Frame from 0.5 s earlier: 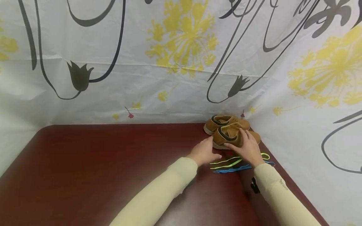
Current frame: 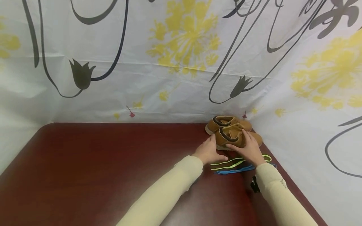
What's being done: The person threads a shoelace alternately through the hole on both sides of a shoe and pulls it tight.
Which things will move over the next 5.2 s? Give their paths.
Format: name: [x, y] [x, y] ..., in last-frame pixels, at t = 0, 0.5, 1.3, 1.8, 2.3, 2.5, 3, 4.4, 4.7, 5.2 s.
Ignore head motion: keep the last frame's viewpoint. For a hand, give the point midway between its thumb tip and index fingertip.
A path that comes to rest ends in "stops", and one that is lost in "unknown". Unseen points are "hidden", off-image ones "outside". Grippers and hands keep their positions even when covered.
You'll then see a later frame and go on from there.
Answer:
tan suede shoe: [237, 138] [236, 138] [235, 140] [229, 143] [217, 144] [211, 144] [203, 146] [165, 152] [156, 153] [149, 156]
left hand: [224, 145] [226, 140] [224, 140] [214, 142] [202, 142] [196, 143] [186, 144] [147, 151] [138, 154] [127, 158]
right hand: [239, 137] [238, 139] [236, 141] [231, 143] [225, 143] [223, 144] [219, 144] [189, 151] [182, 152] [174, 155]

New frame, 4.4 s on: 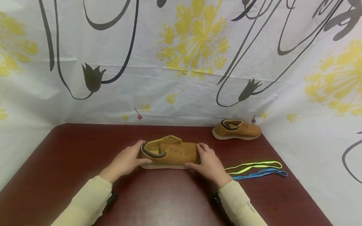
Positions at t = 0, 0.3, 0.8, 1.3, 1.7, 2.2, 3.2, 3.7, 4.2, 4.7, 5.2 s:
tan suede shoe: [171, 154] [162, 155] [155, 158] stops
neon green shoelace: [252, 166] [252, 166] [252, 166] [252, 166] [252, 166] [252, 166] [253, 159] [252, 158] [244, 150] [216, 141] [184, 121]
left hand: [153, 153] [144, 156] [134, 159] [147, 148] [154, 154] [162, 155] [164, 161] [164, 160] stops
right hand: [195, 154] [188, 155] [180, 158] [186, 158] [207, 160] [223, 166] [228, 169] [228, 166] [219, 150] [207, 144] [180, 147]

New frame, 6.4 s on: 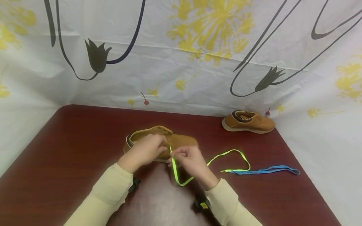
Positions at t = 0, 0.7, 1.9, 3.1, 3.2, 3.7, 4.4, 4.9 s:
neon green shoelace: [214, 159] [213, 159] [212, 160] [213, 162] [211, 163] [180, 161] stops
left hand: [168, 150] [169, 148] [171, 147] [174, 138] [174, 136] [173, 120] [169, 97] [171, 100]
right hand: [173, 156] [171, 156] [171, 155] [176, 149] stops

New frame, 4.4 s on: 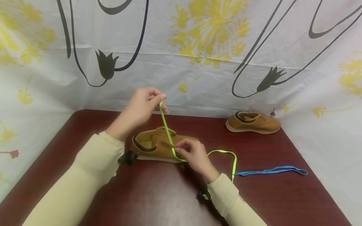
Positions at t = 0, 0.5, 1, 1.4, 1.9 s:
neon green shoelace: [181, 159] [181, 160] [181, 160] [176, 158] [174, 146]
left hand: [170, 99] [172, 101] [169, 93] [170, 79] [172, 61]

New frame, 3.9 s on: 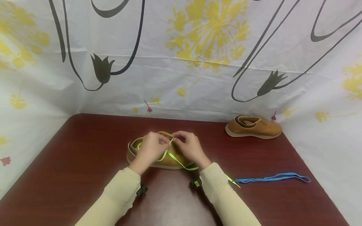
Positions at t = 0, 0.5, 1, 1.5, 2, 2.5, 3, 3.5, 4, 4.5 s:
left hand: [173, 145] [172, 143] [172, 143] [172, 143] [174, 142] [173, 143] [171, 134] [172, 138] stops

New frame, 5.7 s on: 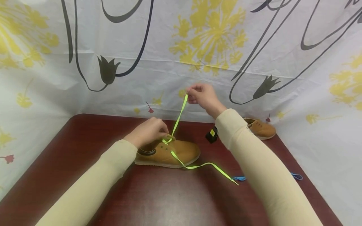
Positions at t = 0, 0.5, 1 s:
neon green shoelace: [173, 153] [172, 145] [172, 142]
right hand: [189, 90] [202, 69] [206, 57]

